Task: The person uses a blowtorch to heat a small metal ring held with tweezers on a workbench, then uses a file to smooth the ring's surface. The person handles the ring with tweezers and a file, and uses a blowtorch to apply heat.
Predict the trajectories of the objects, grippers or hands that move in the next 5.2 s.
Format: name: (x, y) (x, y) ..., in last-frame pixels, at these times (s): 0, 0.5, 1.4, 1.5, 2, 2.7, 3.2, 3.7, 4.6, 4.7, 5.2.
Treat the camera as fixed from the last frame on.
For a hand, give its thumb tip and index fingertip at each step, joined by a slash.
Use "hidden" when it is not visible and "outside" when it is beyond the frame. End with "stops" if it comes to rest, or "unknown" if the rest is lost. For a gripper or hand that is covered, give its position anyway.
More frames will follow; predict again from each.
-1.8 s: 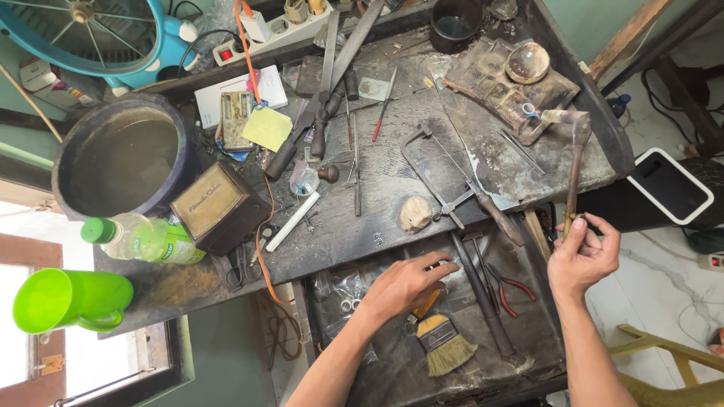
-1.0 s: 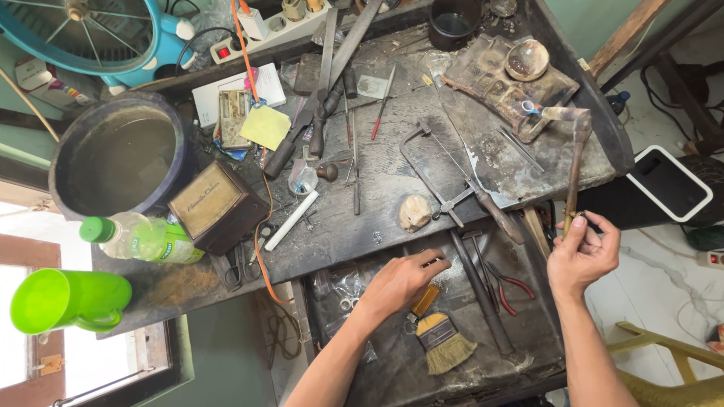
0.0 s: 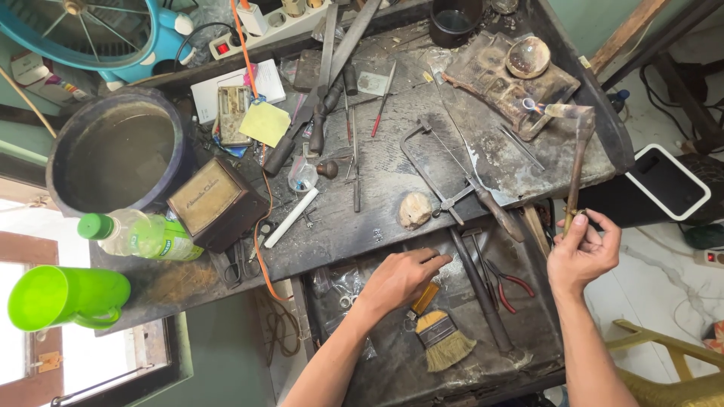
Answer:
left hand: (422, 267)/(444, 258) (423, 267)/(442, 258) (421, 238)/(418, 212) (421, 238)/(420, 216) (420, 236)/(419, 218) (420, 237)/(419, 219) (420, 237)/(420, 220) (411, 232)/(409, 220) (423, 260)/(447, 246) (436, 265)/(446, 247) (424, 269)/(451, 255)

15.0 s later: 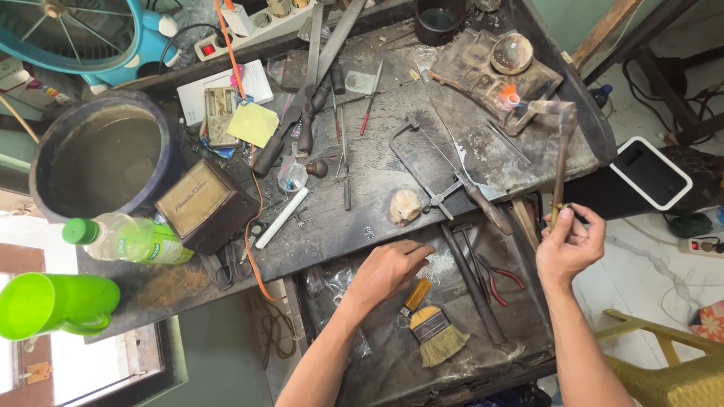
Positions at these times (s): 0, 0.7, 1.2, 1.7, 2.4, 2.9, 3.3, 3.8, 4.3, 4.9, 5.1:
left hand: (419, 263)/(431, 247) (422, 261)/(432, 247) (421, 259)/(431, 246) (423, 259)/(431, 246) (424, 259)/(431, 246) (424, 260)/(432, 246) (425, 260)/(432, 248) (422, 260)/(431, 247) (392, 263)/(433, 244) (422, 260)/(431, 245) (393, 265)/(433, 247)

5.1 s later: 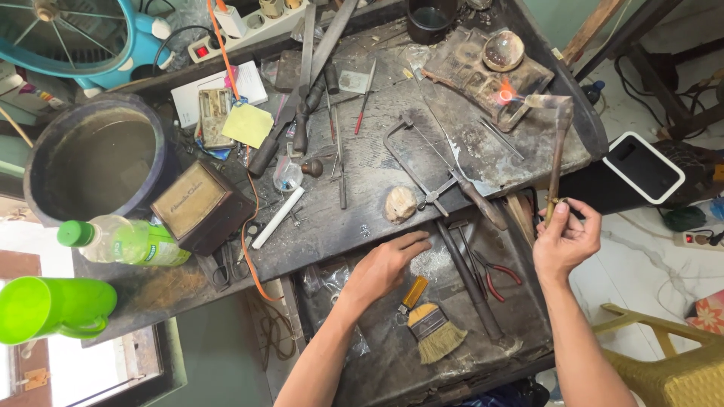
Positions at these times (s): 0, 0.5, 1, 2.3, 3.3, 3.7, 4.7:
brass blowtorch: (557, 156) (557, 155) (559, 156) (553, 156) (554, 156) (568, 146) (539, 41)
left hand: (389, 261)/(427, 242) (408, 262)/(427, 242) (401, 256)/(426, 240) (416, 257)/(425, 242) (418, 263)/(426, 249) (417, 260)/(424, 246) (412, 256)/(425, 247)
right hand: (563, 203)/(567, 202) (562, 203)/(567, 203) (563, 203)/(568, 202) (561, 204)/(565, 203) (561, 201)/(566, 197) (582, 180)/(588, 191) (558, 73)/(550, 73)

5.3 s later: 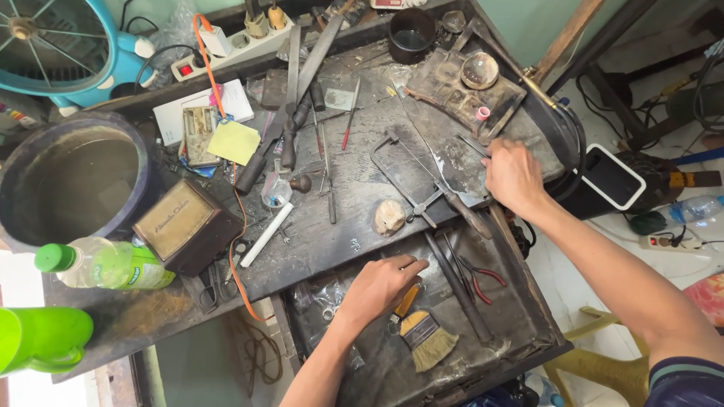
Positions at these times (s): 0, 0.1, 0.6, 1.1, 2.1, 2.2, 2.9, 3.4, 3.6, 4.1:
small metal ring: (483, 113) (483, 113) (483, 113) (482, 114) (158, 136) (90, 151) (122, 175) (99, 172) (140, 158) (474, 61)
metal tweezers: (478, 148) (477, 151) (508, 116) (508, 106) (183, 114) (95, 133) (119, 166) (99, 160) (168, 144) (500, 81)
left hand: (414, 279)/(423, 268) (414, 279)/(423, 268) (415, 280)/(424, 268) (411, 275)/(417, 267) (416, 281)/(425, 273) (423, 279)/(433, 270) (435, 279)/(441, 280) (431, 288)/(441, 279) (427, 293)/(434, 286) (420, 299)/(423, 293)
right hand: (486, 165)/(492, 158) (486, 164)/(489, 155) (515, 135)/(519, 129) (516, 108)/(519, 108) (186, 111)/(199, 117) (113, 119)/(124, 130) (132, 151)/(122, 153) (110, 144)/(120, 151) (180, 148)/(188, 144) (492, 91)/(494, 94)

